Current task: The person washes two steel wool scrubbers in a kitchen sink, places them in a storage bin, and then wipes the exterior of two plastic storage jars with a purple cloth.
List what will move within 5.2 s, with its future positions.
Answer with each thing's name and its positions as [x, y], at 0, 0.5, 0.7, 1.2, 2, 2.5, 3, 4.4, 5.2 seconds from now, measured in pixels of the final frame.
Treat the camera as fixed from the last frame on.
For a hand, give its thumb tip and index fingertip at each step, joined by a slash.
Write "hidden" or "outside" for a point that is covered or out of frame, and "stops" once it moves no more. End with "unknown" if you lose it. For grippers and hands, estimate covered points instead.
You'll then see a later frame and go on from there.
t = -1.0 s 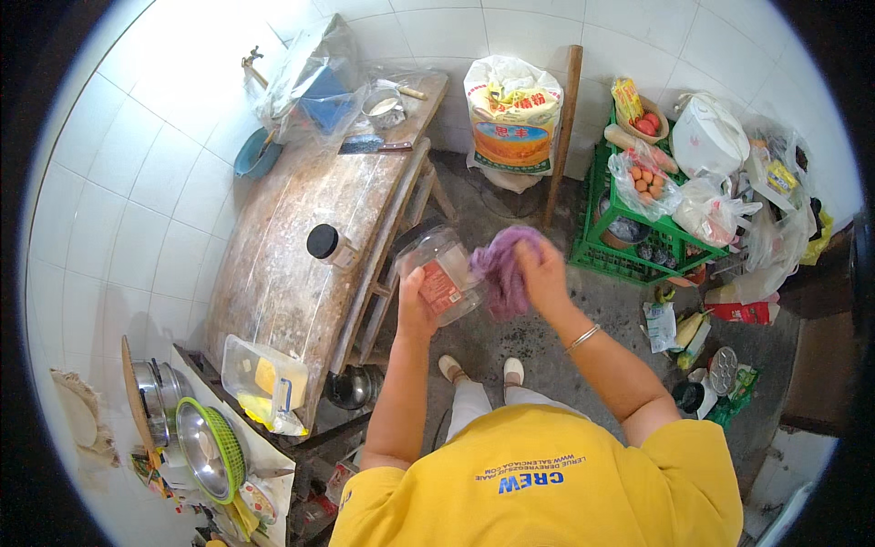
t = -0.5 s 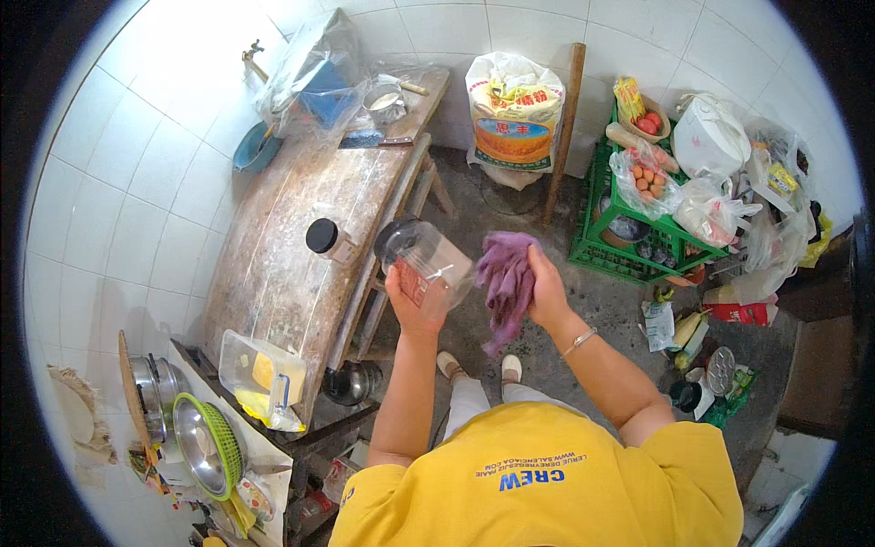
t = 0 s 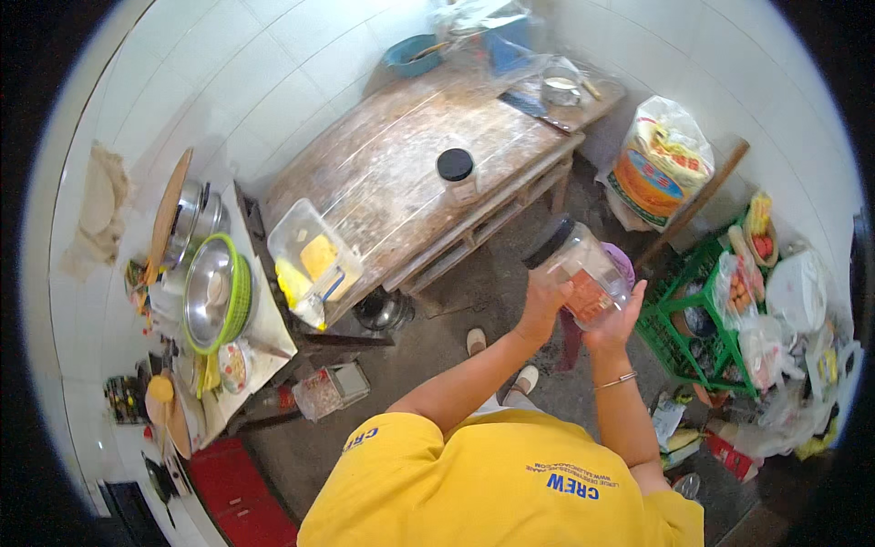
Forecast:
large clear jar with black lid and red label: [578, 272] [537, 269] [572, 277] [593, 270] [332, 331] [284, 365] [261, 394] [370, 328] [522, 335]
small clear jar with black lid: [458, 175] [458, 175] [458, 175] [458, 175] [458, 175] [458, 175] [458, 175] [459, 177] [649, 431]
purple cloth: [612, 271] [580, 332] [592, 344] [638, 267] [379, 328] [274, 345] [252, 332] [261, 310] hidden
left hand: [568, 281]/[569, 250] [506, 253]/[550, 256] [552, 259]/[583, 263] [562, 257]/[587, 249] [312, 342]/[326, 321] [262, 379]/[282, 353] [251, 412]/[254, 392] [380, 342]/[345, 324] [521, 346]/[507, 304]
right hand: [638, 276]/[609, 251] [569, 263]/[538, 277] [602, 277]/[572, 278] [638, 271]/[623, 256] [374, 321]/[368, 299] [314, 343]/[311, 342] [287, 331]/[285, 320] [449, 191]/[484, 172] [642, 431]/[663, 444]

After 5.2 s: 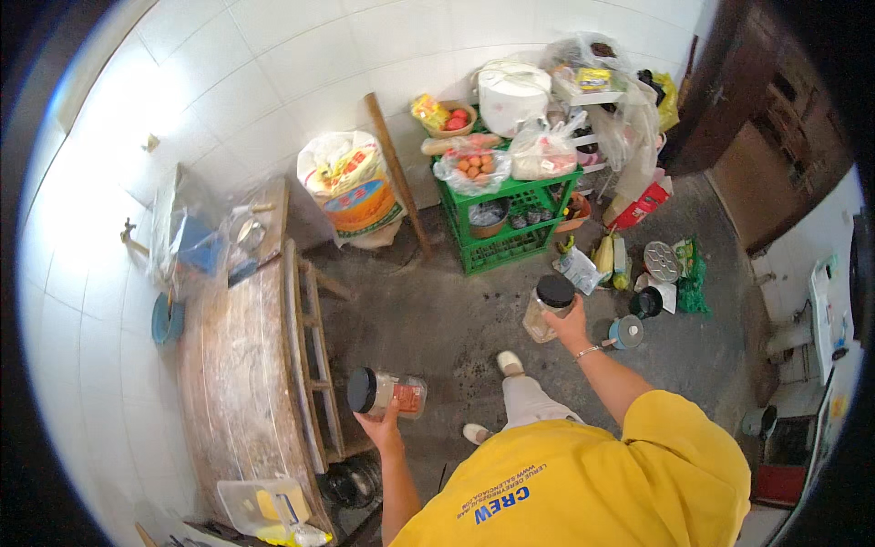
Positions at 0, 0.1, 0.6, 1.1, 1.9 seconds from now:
large clear jar with black lid and red label: [387, 394] [400, 371] [476, 293] [492, 272] [522, 240]
small clear jar with black lid: [548, 306] [567, 297] [551, 241] [539, 203] [546, 194]
left hand: [392, 400]/[358, 392] [407, 378]/[368, 364] [488, 294]/[446, 300] [506, 277]/[477, 269] [535, 252]/[512, 233]
right hand: [545, 314]/[574, 292] [561, 303]/[587, 286] [551, 252]/[566, 236] [537, 199]/[550, 186] [551, 236]/[565, 227]

